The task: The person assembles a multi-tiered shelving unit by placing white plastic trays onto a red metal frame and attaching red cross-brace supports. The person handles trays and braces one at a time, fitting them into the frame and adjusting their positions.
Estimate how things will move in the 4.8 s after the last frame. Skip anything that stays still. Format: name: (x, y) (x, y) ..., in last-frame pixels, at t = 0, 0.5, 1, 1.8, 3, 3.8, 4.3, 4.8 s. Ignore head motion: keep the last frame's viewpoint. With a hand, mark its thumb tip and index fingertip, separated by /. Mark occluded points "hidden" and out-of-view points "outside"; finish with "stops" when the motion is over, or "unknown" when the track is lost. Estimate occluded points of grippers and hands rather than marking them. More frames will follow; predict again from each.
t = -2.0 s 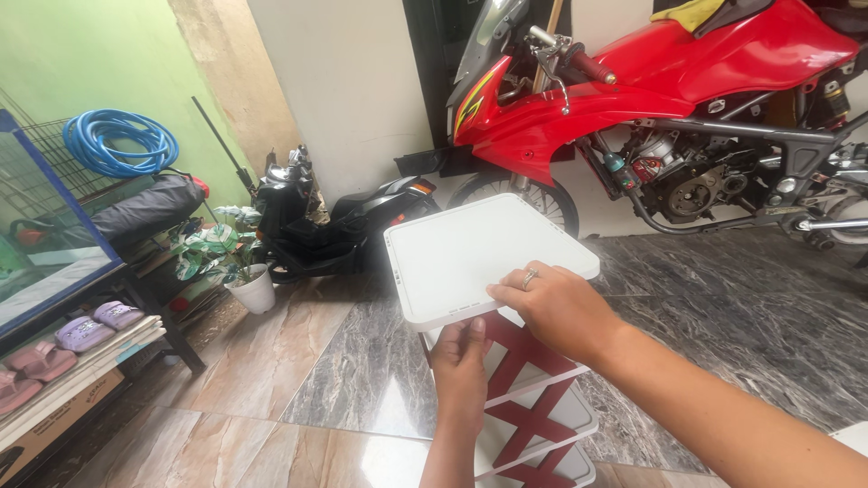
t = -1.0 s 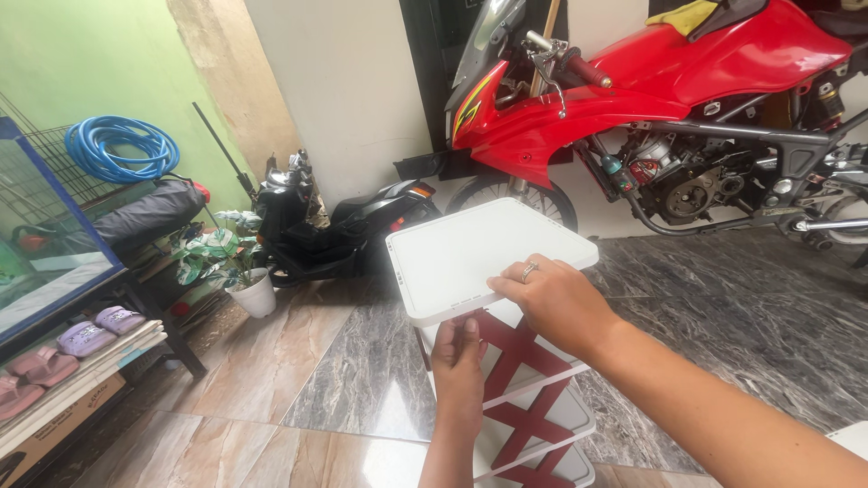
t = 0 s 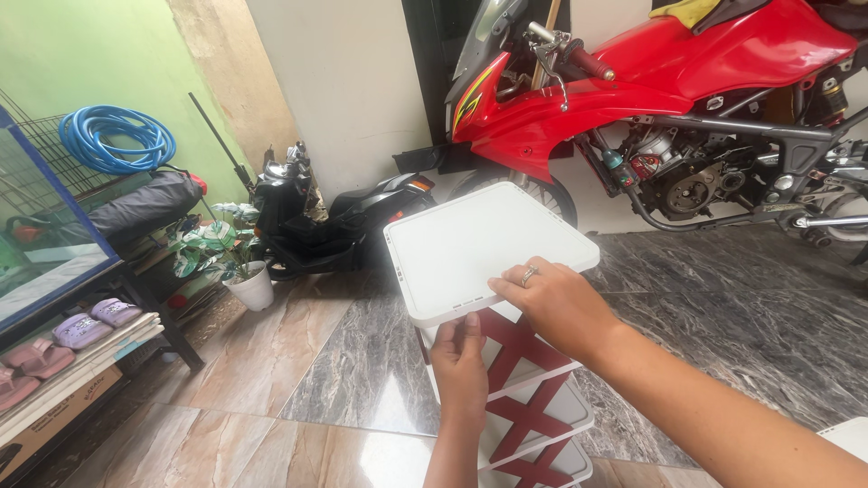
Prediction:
left hand: (469, 315)/(477, 307) (503, 344)/(485, 342) (555, 303)/(530, 289) (551, 293)/(548, 286) (545, 289)/(552, 283) (545, 288)/(552, 283) (545, 292)/(552, 286) (562, 329)/(533, 307)
right hand: (528, 301)/(495, 281) (568, 291)/(541, 252) (602, 281)/(579, 254) (599, 273)/(587, 255) (584, 276)/(562, 263) (588, 276)/(562, 261) (586, 283)/(562, 267) (591, 286)/(567, 265)

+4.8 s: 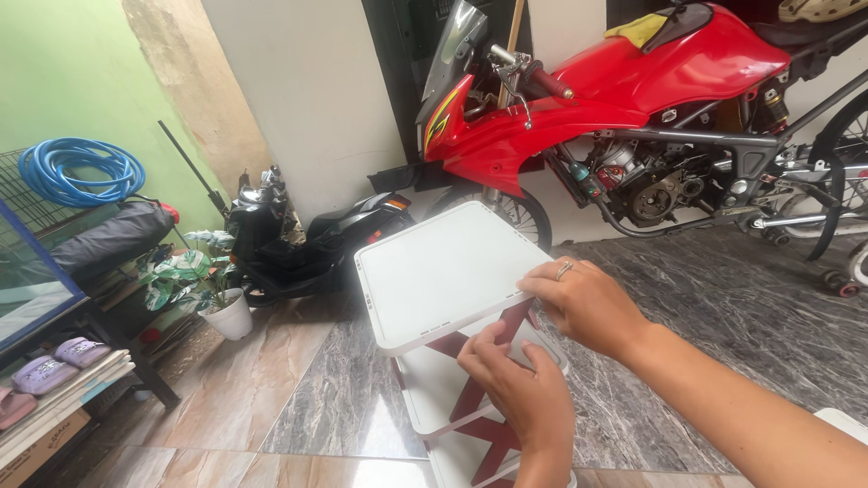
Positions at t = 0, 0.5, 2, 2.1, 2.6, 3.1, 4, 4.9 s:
white tiered rack with red cross braces: (483, 403) (483, 403) (478, 387) (476, 388) (473, 388) (477, 392) (489, 402) (487, 410)
left hand: (524, 348)/(496, 328) (517, 371)/(432, 405) (530, 377)/(449, 407) (520, 379)/(444, 408) (484, 387)/(413, 389) (453, 398)/(401, 373) (421, 399)/(378, 379) (449, 316)/(472, 318)
right hand: (549, 305)/(525, 285) (571, 343)/(563, 313) (553, 379)/(545, 377) (551, 384)/(542, 384) (528, 410)/(506, 403) (528, 382)/(517, 378) (529, 356)/(532, 340) (473, 351)/(483, 329)

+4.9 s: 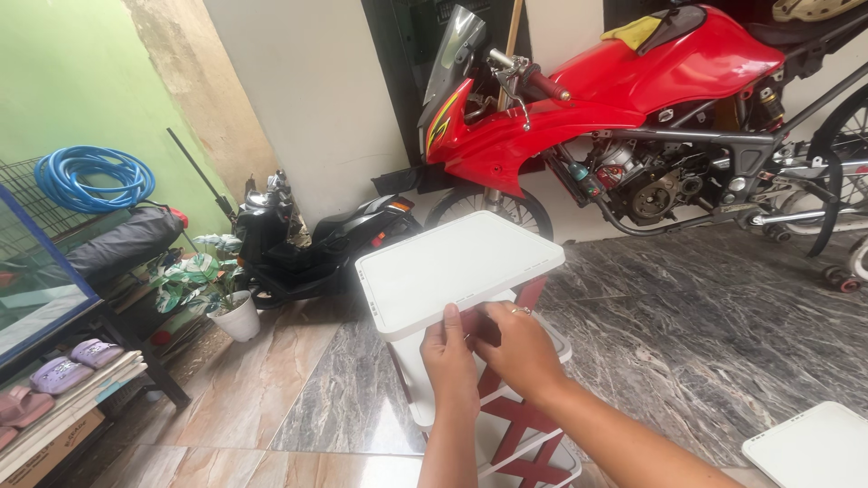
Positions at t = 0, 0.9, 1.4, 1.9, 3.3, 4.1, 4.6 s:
white plastic tray: (457, 270) (456, 271) (456, 270) (455, 277) (466, 282) (475, 259) (494, 254)
white tiered rack with red cross braces: (486, 396) (482, 395) (483, 393) (484, 399) (491, 398) (498, 382) (515, 379)
left hand: (449, 308)/(472, 311) (448, 312)/(465, 312) (451, 311)/(467, 312) (485, 350)/(462, 342) (523, 396)/(455, 407) (501, 364)/(431, 362) (483, 366)/(434, 341)
right hand: (472, 341)/(482, 321) (472, 334)/(480, 322) (473, 333)/(487, 326) (561, 283)/(559, 267) (566, 347)/(553, 337) (561, 369)/(562, 358) (556, 382)/(557, 380)

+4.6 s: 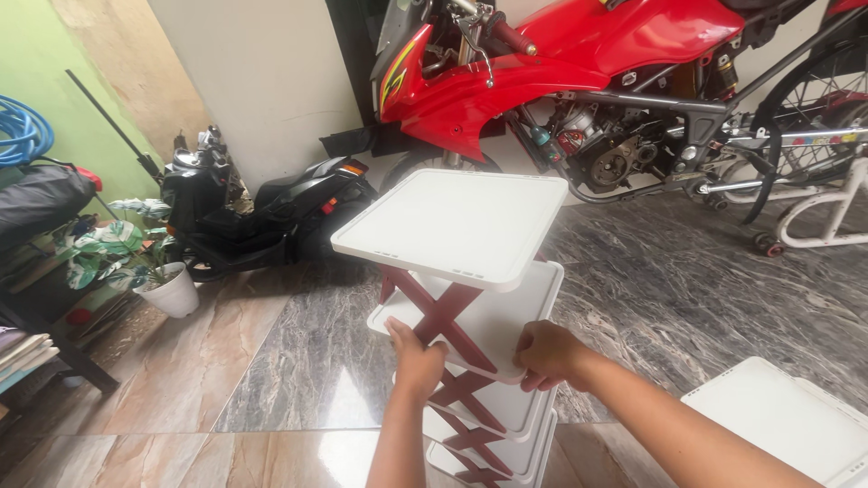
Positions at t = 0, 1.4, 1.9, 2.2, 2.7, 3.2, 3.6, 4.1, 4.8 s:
white plastic tray: (454, 224) (449, 232) (474, 242) (476, 238) (480, 245) (480, 245) (473, 248) (465, 248) (473, 254)
white tiered rack with red cross braces: (475, 357) (472, 359) (490, 372) (493, 365) (516, 338) stops
left hand: (441, 345)/(388, 319) (421, 358)/(383, 330) (417, 359)/(413, 326) (424, 360)/(414, 317) (367, 249)/(372, 215) (506, 223)/(503, 203) (512, 221)/(512, 209) (510, 226)/(514, 204) (522, 220)/(518, 213)
right hand: (518, 359)/(519, 356) (545, 312)/(537, 304) (578, 341)/(578, 351) (596, 319)/(588, 327) (607, 231)/(595, 230) (560, 212)/(550, 204) (541, 209)/(524, 199) (548, 214)/(528, 205) (536, 155)/(534, 148)

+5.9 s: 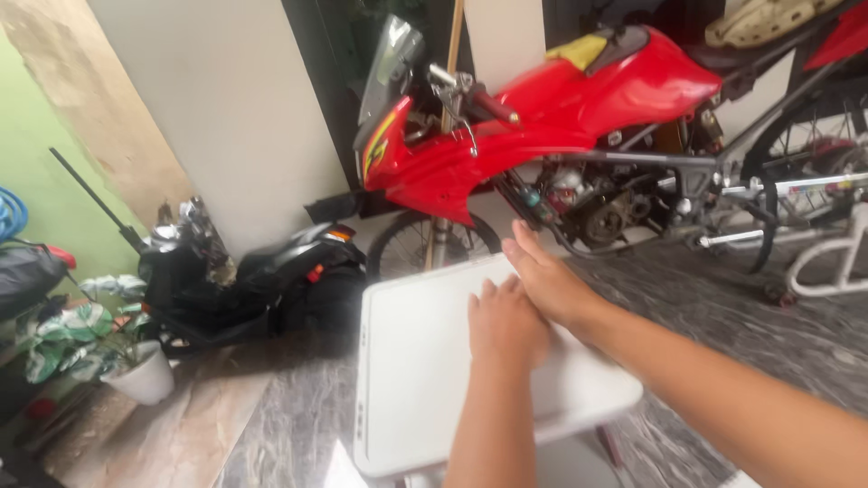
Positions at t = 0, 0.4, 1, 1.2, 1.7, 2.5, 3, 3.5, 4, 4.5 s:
white plastic tray: (486, 359) (490, 349) (490, 349) (490, 349) (490, 349) (490, 349) (490, 349) (490, 349) (490, 341) (491, 327)
left hand: (531, 312)/(527, 280) (472, 301)/(442, 277) (462, 303)/(418, 282) (464, 305)/(420, 283) (466, 304)/(415, 285) (459, 324)/(398, 294) (475, 317)/(406, 286) (430, 324)/(410, 293) (416, 363)/(379, 313) (419, 359)/(405, 344)
right hand: (508, 235)/(514, 216) (514, 245)/(523, 233) (484, 152)/(478, 160) (461, 176)/(455, 171) (450, 161)/(445, 161) (437, 259)/(427, 243) (385, 221)/(386, 207) (379, 246)/(378, 248) (385, 253)/(381, 248) (322, 233)/(310, 243)

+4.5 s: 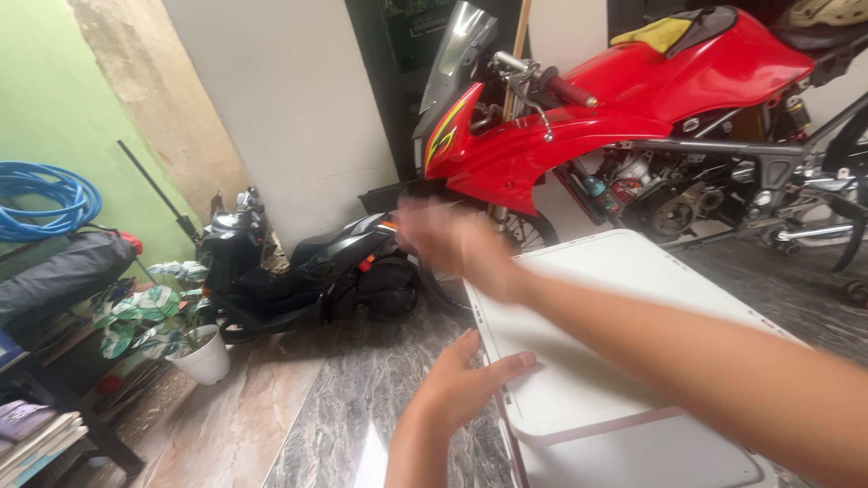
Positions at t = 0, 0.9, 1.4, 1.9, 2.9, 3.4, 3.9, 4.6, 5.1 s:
white plastic tray: (617, 328) (619, 323) (607, 327) (624, 328) (598, 336) (585, 330) (586, 336) (591, 342) (589, 347)
left hand: (528, 362)/(496, 342) (524, 354)/(492, 344) (521, 401)/(500, 371) (539, 405)/(511, 397) (518, 402)/(498, 397) (477, 338)/(434, 324) (475, 339)/(430, 325) (548, 315)/(505, 301) (541, 321)/(510, 314)
right hand: (417, 223)/(397, 234) (427, 274)/(404, 287) (461, 272)/(432, 298) (414, 303)/(383, 318) (557, 253)/(541, 235) (639, 272)/(641, 248) (642, 281)/(638, 268) (605, 283)/(584, 226) (597, 251)/(574, 209)

